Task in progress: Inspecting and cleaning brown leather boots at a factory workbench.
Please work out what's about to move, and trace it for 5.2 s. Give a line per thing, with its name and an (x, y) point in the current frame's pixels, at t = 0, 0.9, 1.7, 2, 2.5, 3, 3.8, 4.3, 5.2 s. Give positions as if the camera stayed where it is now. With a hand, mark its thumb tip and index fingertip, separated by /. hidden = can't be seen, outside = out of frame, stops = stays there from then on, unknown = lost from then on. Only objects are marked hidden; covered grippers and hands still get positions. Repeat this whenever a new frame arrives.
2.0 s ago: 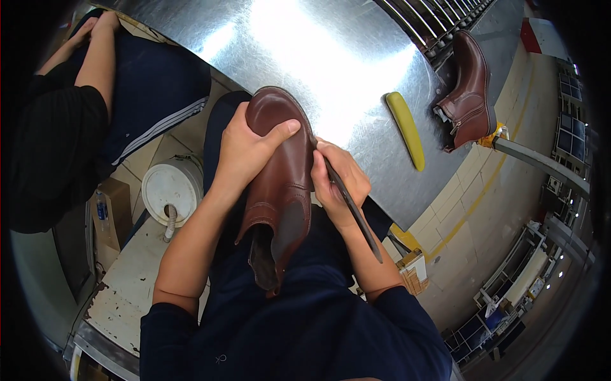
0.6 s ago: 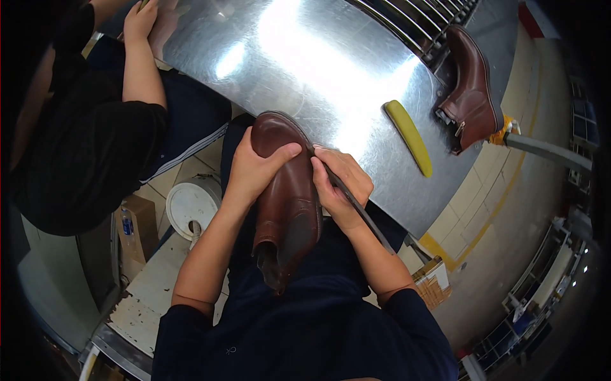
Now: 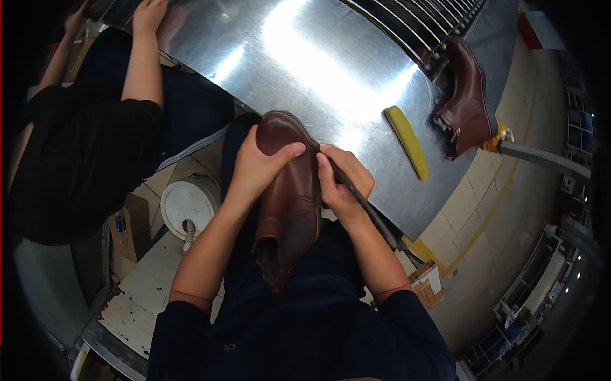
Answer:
brown leather ankle boot: (287, 197) (284, 197) (286, 204) (351, 178) (530, 82) (511, 80) stops
flat metal scraper tool: (358, 198) (396, 202) (389, 169) (389, 169) (389, 169) (389, 169) (389, 169) (389, 169) (357, 160)
brown leather boot with open zipper: (467, 103) (467, 103) (467, 103) (467, 103) (467, 103) (464, 99) (481, 111) (465, 109) (471, 110)
brown leather ankle boot: hidden hidden (105, 6) (105, 6) (105, 6) (105, 6) (105, 6) (105, 6) outside
left hand: (300, 146)/(282, 129) (298, 145)/(281, 129) (284, 119)/(303, 137) (332, 74)/(363, 97) (381, 134)/(382, 101) (387, 135)/(386, 101) (388, 127)/(385, 100) (364, 110)/(371, 93) (347, 144)/(363, 119)
right hand: (320, 155)/(324, 145) (357, 180)/(355, 173) (364, 228)/(389, 195) (367, 222)/(409, 208) (512, 93)/(526, 107) (487, 110)/(485, 106) (501, 107)/(506, 104) (487, 116)/(492, 116) (291, 42)/(316, 2)

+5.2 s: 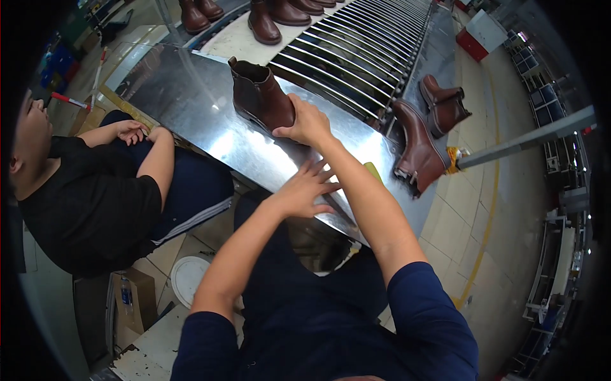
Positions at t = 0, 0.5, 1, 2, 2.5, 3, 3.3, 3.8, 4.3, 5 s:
flat metal scraper tool: (336, 209) (254, 218) (370, 227) (378, 214) (384, 203) (386, 201) (382, 219) (372, 226) (373, 232) (370, 232)
brown leather ankle boot: (262, 98) (294, 157) (296, 155) (312, 223) (317, 230) (319, 231) (321, 235) (311, 246) (309, 241) (307, 169)
left hand: (330, 204)/(338, 182) (246, 224)/(244, 211) (259, 176)/(235, 150) (290, 233)/(278, 214) (301, 251)/(283, 230) (306, 257)/(286, 232) (291, 251)/(295, 231) (285, 258)/(296, 247) (272, 255)/(280, 240) (306, 199)/(285, 165)
right hand: (277, 134)/(290, 99) (330, 177)/(335, 155) (340, 208)/(324, 203) (378, 193)/(358, 192) (377, 193)/(361, 186) (379, 193)/(363, 184) (391, 196)/(369, 197) (387, 198)/(362, 203) (379, 210)/(352, 206) (346, 219)/(345, 197)

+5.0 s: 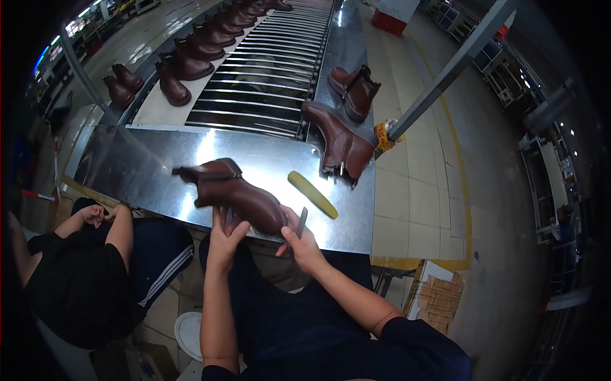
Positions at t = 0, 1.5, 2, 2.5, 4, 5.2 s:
flat metal scraper tool: (299, 230) (327, 194) (319, 214) (320, 207) (335, 202) (341, 198)
brown leather ankle boot: (234, 193) (234, 182) (251, 182) (253, 180) (245, 185) (276, 243)
left hand: (242, 221)/(219, 197) (258, 194)/(232, 181) (265, 194)/(234, 173) (268, 192)/(237, 171) (263, 201)/(239, 180) (268, 275)/(257, 237)
right hand: (284, 226)/(281, 207) (331, 176)/(310, 179) (298, 202)/(297, 201) (294, 193)/(291, 194) (319, 201)/(309, 218) (309, 218)/(299, 202)

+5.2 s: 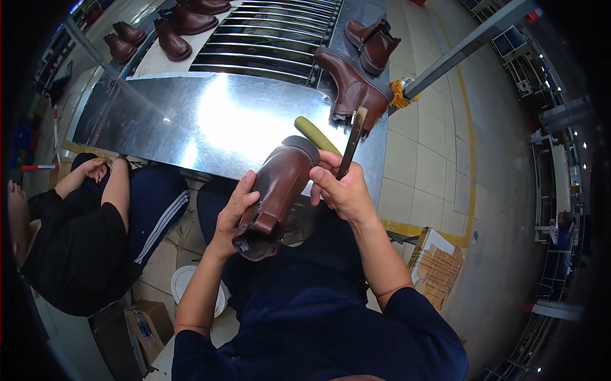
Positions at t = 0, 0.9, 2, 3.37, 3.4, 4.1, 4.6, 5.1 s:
flat metal scraper tool: (349, 150) (296, 161) (285, 219) (304, 175) (302, 175) (292, 190) (308, 189) (321, 191)
brown leather ankle boot: (277, 195) (245, 186) (252, 228) (252, 214) (252, 214) (243, 216) (267, 213) (260, 219)
left hand: (267, 231)/(258, 190) (224, 188)/(228, 164) (241, 198)/(240, 187) (245, 183)/(241, 179) (245, 183)/(241, 179) (240, 185)/(237, 180) (260, 182)/(249, 175) (256, 190)/(248, 182)
right hand: (313, 167)/(304, 153) (280, 203)/(281, 168) (275, 250)/(275, 225) (272, 170)/(267, 162) (270, 170)/(265, 162) (263, 181)/(257, 172) (270, 174)/(264, 166) (289, 187)/(286, 181)

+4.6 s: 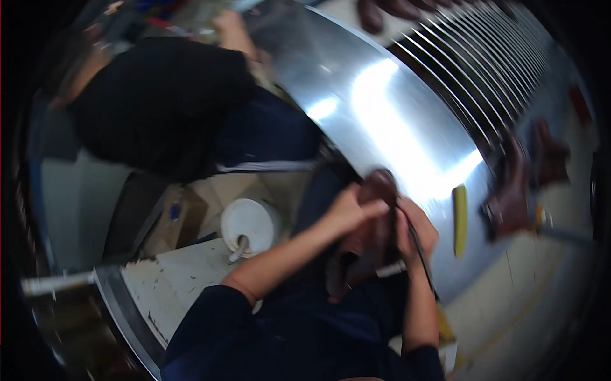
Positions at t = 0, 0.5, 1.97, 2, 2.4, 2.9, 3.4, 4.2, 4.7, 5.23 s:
flat metal scraper tool: (419, 251) (425, 257) (425, 260) (428, 259) (429, 257) (427, 252) (426, 269) (533, 273) (550, 235) (560, 200)
brown leather ankle boot: (365, 233) (354, 235) (348, 229) (348, 230) (351, 242) (340, 239) (379, 219) (525, 201) (537, 127) (536, 126)
left hand: (381, 204)/(372, 186) (373, 209)/(368, 192) (367, 195)/(365, 194) (366, 195)/(367, 196) (361, 198)/(373, 204) (348, 190)/(361, 202) (366, 178)/(369, 173) (395, 152)/(395, 133) (417, 138)/(406, 113) (401, 135)/(391, 110)
right hand: (398, 209)/(399, 200) (404, 232)/(405, 225) (400, 238)/(400, 230) (406, 239)/(402, 231) (410, 255)/(402, 243) (400, 259)/(397, 244) (398, 268)/(425, 237) (515, 240)/(514, 234) (540, 146)/(545, 139) (555, 181)/(552, 174)

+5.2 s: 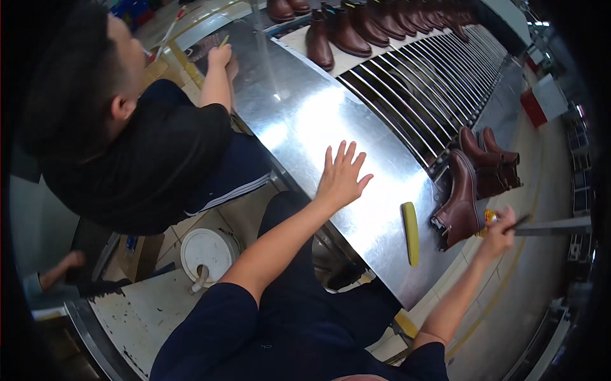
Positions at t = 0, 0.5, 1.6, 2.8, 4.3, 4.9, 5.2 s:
flat metal scraper tool: (511, 226) (362, 191) (371, 190) (418, 245) (406, 257) (405, 258) (396, 261)
brown leather ankle boot: (319, 44) (319, 44) (316, 75) (335, 241) (332, 260) (326, 255) (316, 258)
left hand: (369, 176)/(362, 154) (344, 80)/(325, 61) (331, 100)/(315, 78) (323, 260)/(331, 224) (315, 261)/(336, 249) (289, 219)/(279, 187) (297, 226)/(281, 183)
right hand: (506, 211)/(504, 205) (374, 187)/(380, 174) (382, 186)/(386, 180) (389, 247)/(372, 248) (391, 252)/(368, 253) (378, 260)/(363, 260) (369, 266)/(354, 253)

